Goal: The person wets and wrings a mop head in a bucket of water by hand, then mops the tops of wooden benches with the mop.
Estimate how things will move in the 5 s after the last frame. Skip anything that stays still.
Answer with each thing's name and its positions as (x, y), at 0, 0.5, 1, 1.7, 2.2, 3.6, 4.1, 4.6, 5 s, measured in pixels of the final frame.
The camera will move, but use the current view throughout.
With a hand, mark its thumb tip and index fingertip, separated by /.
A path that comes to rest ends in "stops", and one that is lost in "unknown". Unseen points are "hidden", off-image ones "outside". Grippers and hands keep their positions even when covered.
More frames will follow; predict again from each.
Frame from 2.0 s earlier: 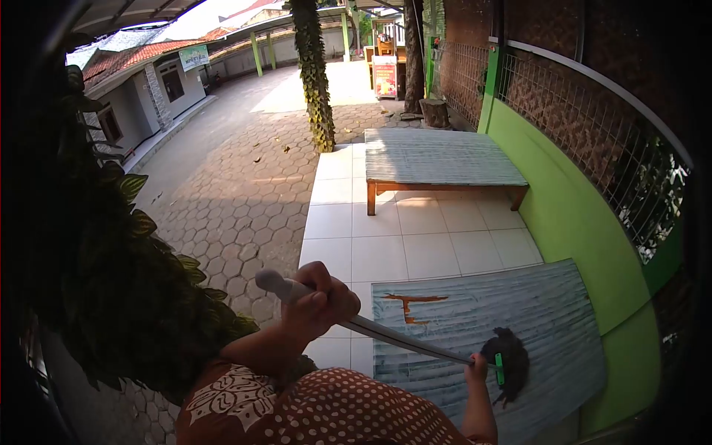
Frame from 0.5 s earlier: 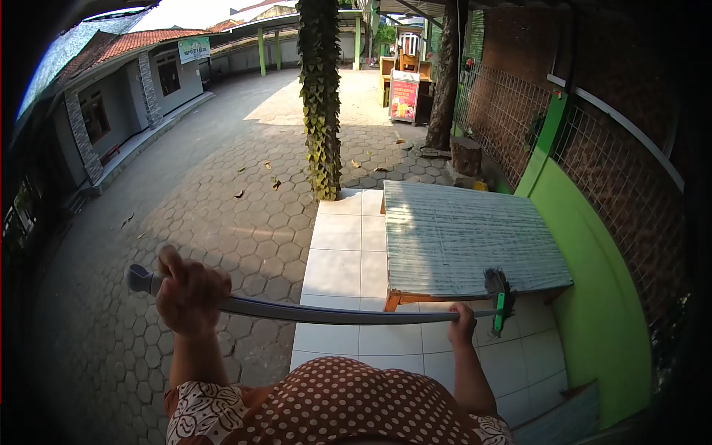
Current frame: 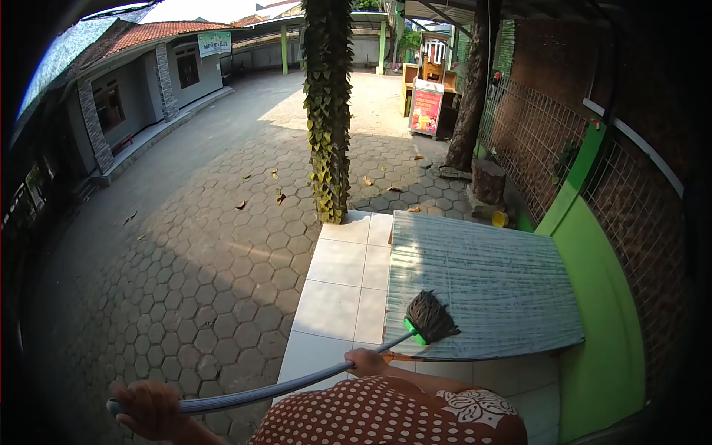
string mop with blue-grey handle: (311, 379) (407, 315) (396, 383) (431, 282) (475, 384) (550, 336) (539, 290) (594, 387) (565, 315)
left hand: (123, 402)/(137, 398) (354, 349)/(346, 353) unknown
right hand: (347, 365)/(353, 360) (424, 305)/(423, 304) (386, 383)/(383, 380) (416, 275)/(413, 276) (453, 391)/(449, 387) (518, 341)/(521, 338) (512, 277)/(509, 278) (570, 398)/(568, 395) (526, 307)/(526, 308)

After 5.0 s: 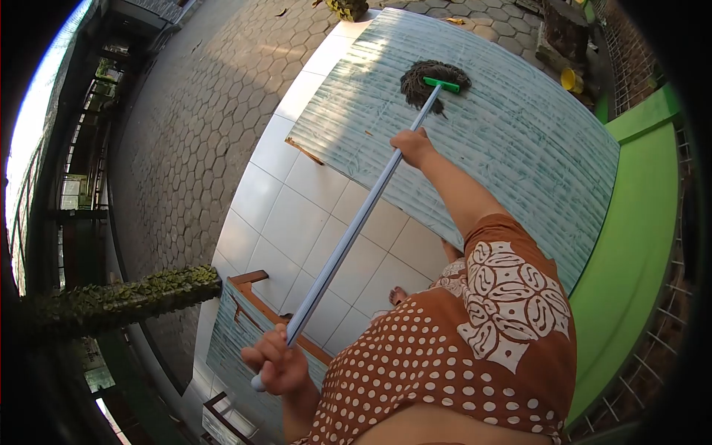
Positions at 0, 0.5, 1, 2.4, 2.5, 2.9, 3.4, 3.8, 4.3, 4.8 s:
string mop with blue-grey handle: (373, 198) (321, 357) (436, 150) (557, 191) (553, 197) (493, 337) (595, 180) (567, 215) (298, 345) (218, 331)
left hand: (267, 361)/(265, 361) outside (238, 282)/(242, 293) (501, 284)/(496, 289) (479, 301)/(475, 307) outside (567, 201)/(572, 203) (466, 195)/(470, 198) (125, 372)/(131, 377) (123, 439)/(123, 439)
right hand: (401, 150)/(399, 151) (344, 325)/(341, 323) (454, 133)/(454, 132) (560, 161)/(558, 157) (553, 168)/(552, 164) (487, 304)/(494, 305) (595, 169)/(594, 167) (565, 213)/(569, 208) (381, 293)/(383, 292) (282, 264)/(281, 257)

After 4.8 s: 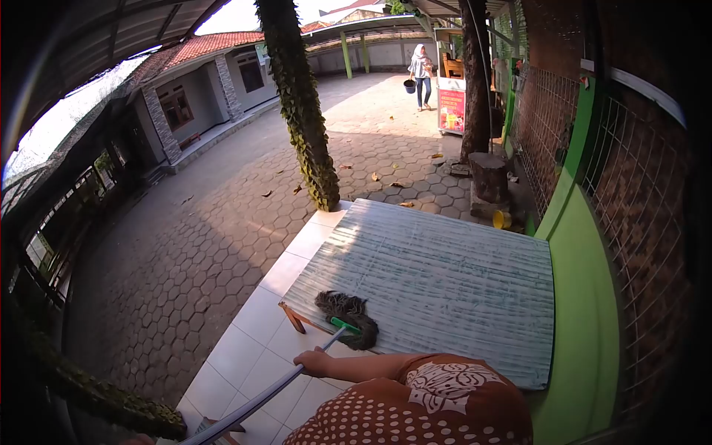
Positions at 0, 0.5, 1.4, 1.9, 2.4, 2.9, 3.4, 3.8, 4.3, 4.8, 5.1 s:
string mop with blue-grey handle: (278, 386) (433, 357) (353, 259) (463, 257) (412, 293) (309, 269) (393, 218) (450, 231) (471, 270) (408, 325) (312, 312)
left hand: outside (337, 327)/(333, 331) (288, 287)/(291, 300) (407, 242)/(403, 244) (314, 246)/(311, 249) (174, 262)/(176, 271) (327, 214)/(322, 221) (409, 218)/(404, 221) (419, 236)/(415, 237) (327, 271)/(322, 272) (216, 249)/(216, 252)
right hand: (307, 371)/(306, 367) (483, 362)/(484, 361) (359, 262)/(358, 261) (487, 269)/(486, 265) (451, 320)/(453, 315) (331, 274)/(335, 274) (402, 228)/(406, 228) (471, 239)/(473, 236) (503, 286)/(505, 283) (467, 350)/(467, 347) (385, 342)/(388, 343)

